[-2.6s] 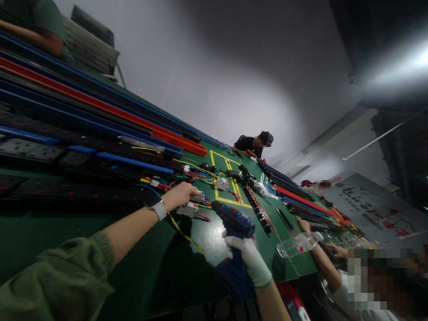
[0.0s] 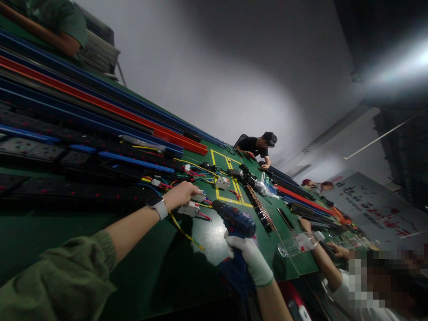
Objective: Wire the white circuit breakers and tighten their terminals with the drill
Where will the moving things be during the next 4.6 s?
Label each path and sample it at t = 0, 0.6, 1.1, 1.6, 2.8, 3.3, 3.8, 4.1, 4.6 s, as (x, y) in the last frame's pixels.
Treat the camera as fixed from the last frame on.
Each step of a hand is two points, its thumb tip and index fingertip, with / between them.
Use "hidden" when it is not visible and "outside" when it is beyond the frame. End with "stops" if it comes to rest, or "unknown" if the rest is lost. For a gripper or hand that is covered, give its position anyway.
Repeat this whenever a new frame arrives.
blue cordless drill: (237, 229) (237, 229) (253, 223) (251, 202) (246, 193) stops
white circuit breaker: (222, 184) (222, 184) (222, 184) (222, 184) (222, 184) (218, 182) (215, 181) (207, 183) (202, 182)
left hand: (192, 193)/(205, 192) (192, 193)/(204, 192) (190, 195)/(204, 192) (191, 193)/(205, 191) (194, 177)/(197, 172) (187, 183)/(190, 178) (189, 183)/(187, 180) stops
right hand: (228, 238)/(228, 238) (228, 237)/(227, 233) (242, 225)/(239, 218) (244, 196)/(242, 198) (239, 216)/(246, 204) unknown

